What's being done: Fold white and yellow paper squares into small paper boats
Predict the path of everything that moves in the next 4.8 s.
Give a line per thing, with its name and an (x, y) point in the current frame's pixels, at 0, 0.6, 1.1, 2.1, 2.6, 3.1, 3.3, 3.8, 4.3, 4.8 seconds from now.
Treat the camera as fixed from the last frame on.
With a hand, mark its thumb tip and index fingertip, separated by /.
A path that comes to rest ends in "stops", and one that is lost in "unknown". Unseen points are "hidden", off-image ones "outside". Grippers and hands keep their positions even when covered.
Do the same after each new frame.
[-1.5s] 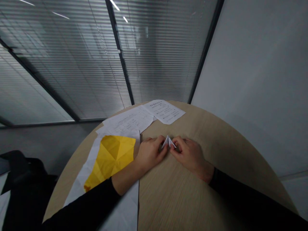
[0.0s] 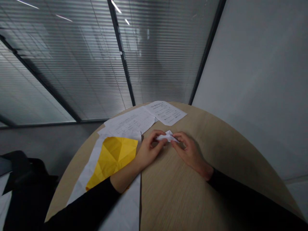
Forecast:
white origami paper: (168, 137) (168, 137) (168, 140) (169, 145) (169, 138) (169, 139) (172, 141) (173, 138) stops
left hand: (166, 139)/(166, 137) (167, 140)/(169, 137) (167, 140)/(167, 137) (166, 139)/(169, 139) (154, 131)/(155, 135) (155, 131)/(153, 132) (157, 133)/(156, 133) (161, 135)/(158, 131) (168, 142)/(166, 136) (169, 146)/(167, 134)
right hand: (172, 141)/(171, 138) (175, 140)/(171, 138) (173, 139)/(172, 139) (173, 138)/(172, 140) (181, 133)/(181, 136) (185, 139)/(187, 135) (185, 141)/(181, 136) (179, 142)/(182, 133) (178, 143)/(185, 131) (176, 145)/(184, 131)

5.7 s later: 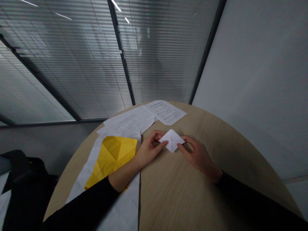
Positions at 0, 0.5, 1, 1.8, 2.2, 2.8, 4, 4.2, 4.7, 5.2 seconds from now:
white origami paper: (172, 141) (172, 143) (173, 141) (170, 140) (171, 143) (173, 149) (171, 143) (173, 143) (172, 141) (174, 137)
left hand: (168, 141)/(166, 137) (170, 143)/(168, 143) (166, 150)/(167, 141) (161, 143)/(167, 135) (165, 148)/(169, 139) (170, 145)/(171, 145) (167, 141)/(164, 134) (170, 144)/(169, 141) (167, 141)/(165, 137) (169, 148)/(166, 144)
right hand: (178, 144)/(177, 143) (176, 150)/(172, 145) (178, 144)/(177, 141) (178, 145)/(177, 135) (179, 142)/(178, 136) (178, 145)/(177, 144) (177, 144)/(179, 143) (180, 141)/(181, 140) (178, 147)/(176, 141) (179, 144)/(178, 143)

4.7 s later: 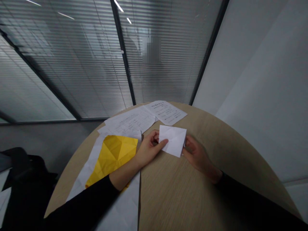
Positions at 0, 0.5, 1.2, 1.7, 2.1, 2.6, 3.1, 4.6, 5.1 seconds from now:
left hand: (168, 141)/(165, 137) (169, 148)/(167, 144) (163, 142)/(161, 140) (160, 138)/(161, 134) (164, 142)/(164, 140) (159, 143)/(161, 139) (156, 144)/(162, 134) (169, 153)/(169, 142) (169, 155)/(167, 146)
right hand: (178, 147)/(176, 141) (180, 144)/(178, 143) (181, 145)/(182, 146) (188, 137)/(182, 133) (180, 148)/(175, 146) (183, 144)/(174, 140) (187, 144)/(178, 141) (183, 148)/(178, 144) (184, 148)/(184, 149)

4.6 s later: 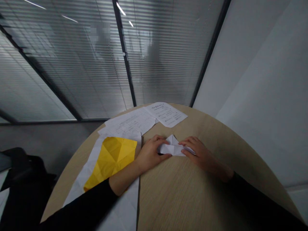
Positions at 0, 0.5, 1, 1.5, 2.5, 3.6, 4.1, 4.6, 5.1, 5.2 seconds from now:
white origami paper: (173, 147) (174, 146) (176, 146) (182, 148) (186, 145) (166, 177) (157, 184) (119, 194) outside (70, 223)
yellow paper square: (113, 160) (113, 160) (113, 160) (113, 160) (113, 160) (113, 160) (111, 172) (92, 181) (53, 198) (74, 198)
left hand: (170, 156)/(170, 144) (170, 157)/(167, 148) (169, 150)/(167, 151) (166, 144)/(165, 136) (164, 137)/(157, 141) (148, 184)/(137, 191) (108, 161)/(102, 158) unknown
right hand: (183, 150)/(179, 146) (184, 151)/(185, 152) (186, 147)/(184, 143) (190, 140)/(188, 142) (202, 136)/(199, 142) (175, 131)/(182, 136) (167, 133)/(171, 137) (143, 133)/(147, 136) (123, 138)/(125, 134) (126, 137)/(125, 132)

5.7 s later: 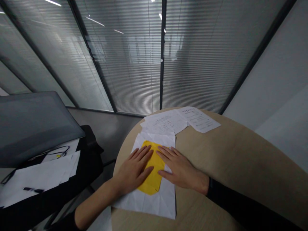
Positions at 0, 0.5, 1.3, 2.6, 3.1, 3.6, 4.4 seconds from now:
left hand: (152, 168)/(155, 152) (154, 170)/(155, 148) (160, 188)/(164, 158) (208, 177)/(201, 153) (203, 171)/(195, 147) (204, 177)/(199, 150) unknown
right hand: (158, 172)/(154, 153) (166, 171)/(164, 150) (189, 173)/(185, 152) (218, 175)/(216, 155) (216, 171)/(219, 151) (212, 175)/(214, 152) (212, 175)/(214, 153)

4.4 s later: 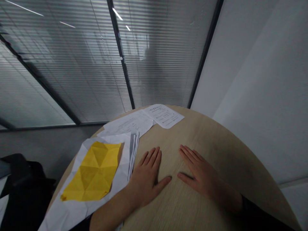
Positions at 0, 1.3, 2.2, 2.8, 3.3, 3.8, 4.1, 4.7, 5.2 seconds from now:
yellow paper square: (94, 172) (94, 172) (106, 167) (172, 163) (171, 163) stops
right hand: (180, 172)/(178, 149) (180, 158)/(177, 150) (177, 149)/(174, 143) (182, 148)/(178, 136) (175, 164)/(170, 145) (175, 166)/(170, 145) (175, 167)/(170, 147) (176, 168)/(169, 150) (182, 183)/(171, 166)

